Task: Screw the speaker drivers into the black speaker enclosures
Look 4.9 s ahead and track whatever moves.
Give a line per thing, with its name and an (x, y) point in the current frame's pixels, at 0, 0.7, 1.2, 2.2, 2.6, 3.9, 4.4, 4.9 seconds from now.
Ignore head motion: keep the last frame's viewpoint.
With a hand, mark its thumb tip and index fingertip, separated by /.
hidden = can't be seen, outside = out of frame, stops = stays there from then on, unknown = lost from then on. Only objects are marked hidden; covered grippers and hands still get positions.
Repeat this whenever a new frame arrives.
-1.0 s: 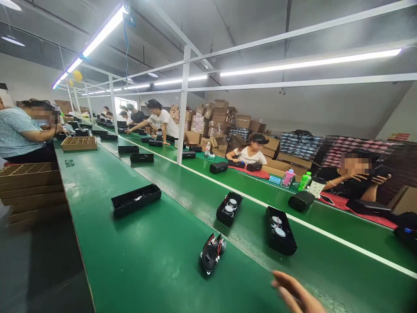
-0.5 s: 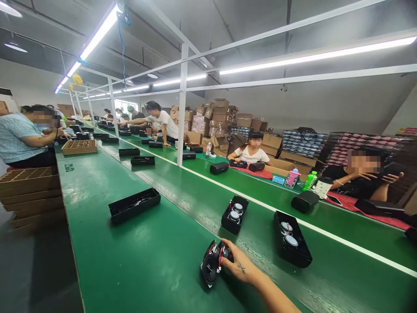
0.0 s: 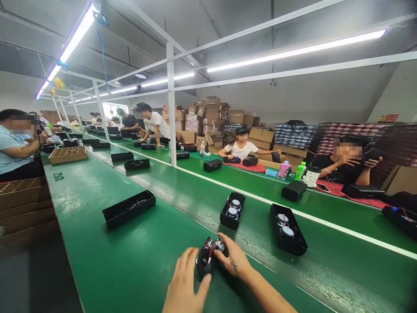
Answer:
speaker driver with red and black wire: (203, 263) (208, 264) (207, 277) outside hidden outside outside outside
speaker driver with red and black wire: (220, 248) (235, 238) (215, 249) (213, 260) (210, 249) (226, 247) outside outside
speaker driver with red and black wire: (207, 252) (214, 254) (213, 270) (212, 279) (211, 274) stops
right hand: (215, 252)/(216, 236) (235, 226)/(224, 233) (212, 235)/(208, 244) (208, 241)/(206, 247) (209, 238)/(208, 242) (230, 242)/(224, 240) outside unknown

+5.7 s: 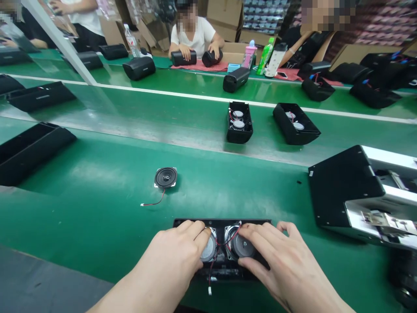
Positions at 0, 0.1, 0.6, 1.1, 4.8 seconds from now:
speaker driver with red and black wire: (207, 244) (207, 246) (208, 243) (208, 243) (292, 251)
speaker driver with red and black wire: (241, 243) (241, 244) (240, 242) (241, 242) (342, 271)
left hand: (191, 258)/(210, 240) (193, 257)/(211, 241) (196, 254)/(213, 237) (192, 252)/(212, 236) (267, 268)/(285, 246)

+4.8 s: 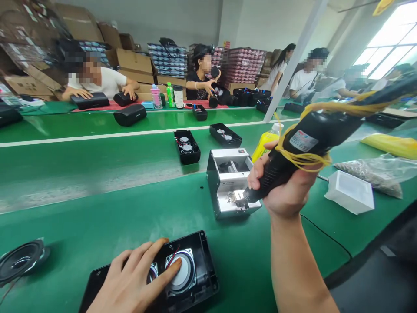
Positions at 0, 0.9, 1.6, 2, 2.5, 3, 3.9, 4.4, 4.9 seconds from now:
black electric screwdriver with yellow bands: (300, 148) (257, 186) (209, 182) (200, 194) (194, 203) (310, 174) (295, 172) (229, 188) (169, 202)
left hand: (170, 302)/(181, 263) (156, 307)/(183, 265) (164, 302)/(184, 264) (161, 302)/(184, 263) (163, 303)/(187, 264) (157, 297)/(183, 268) (146, 310)/(185, 269) outside/(186, 269) outside/(186, 266)
right hand: (323, 156)/(263, 153) (293, 176)/(233, 166) (223, 190)/(188, 184) (212, 203)/(179, 205) (201, 219)/(173, 217) (331, 174)/(257, 151) (347, 175)/(271, 148) unknown

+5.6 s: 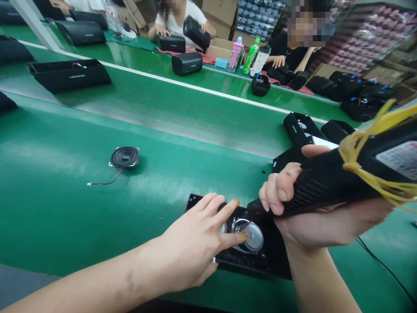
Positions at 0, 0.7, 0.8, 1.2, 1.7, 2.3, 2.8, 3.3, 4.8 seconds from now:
black electric screwdriver with yellow bands: (345, 174) (344, 175) (345, 181) (353, 185) (346, 179) hidden hidden hidden hidden
left hand: (220, 263)/(249, 234) (222, 264)/(253, 235) (223, 264)/(254, 235) (223, 263)/(253, 235) (214, 260)/(253, 237) (198, 244)/(245, 235) (202, 245)/(248, 237) (204, 228)/(224, 213) (206, 235)/(224, 219)
right hand: (415, 186)/(306, 150) (408, 198)/(297, 156) (398, 201)/(294, 162) outside/(278, 176) (416, 205)/(289, 161) unknown

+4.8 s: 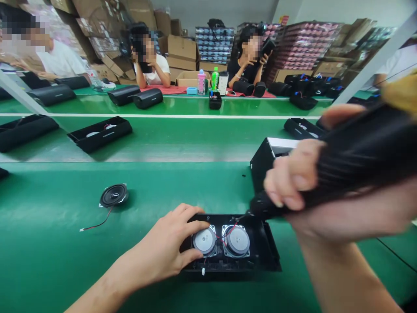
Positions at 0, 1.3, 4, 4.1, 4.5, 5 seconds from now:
black electric screwdriver with yellow bands: (345, 161) (228, 168) outside outside (346, 166) (194, 163)

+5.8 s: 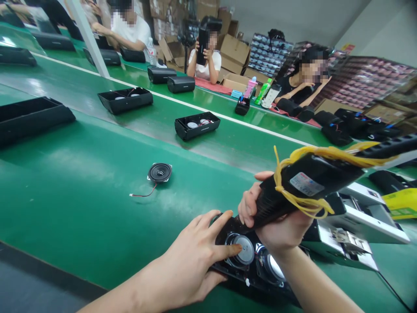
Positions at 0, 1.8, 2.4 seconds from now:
black electric screwdriver with yellow bands: (296, 187) outside outside
left hand: (220, 276)/(244, 250) (244, 257)/(260, 253) (247, 268)/(263, 255)

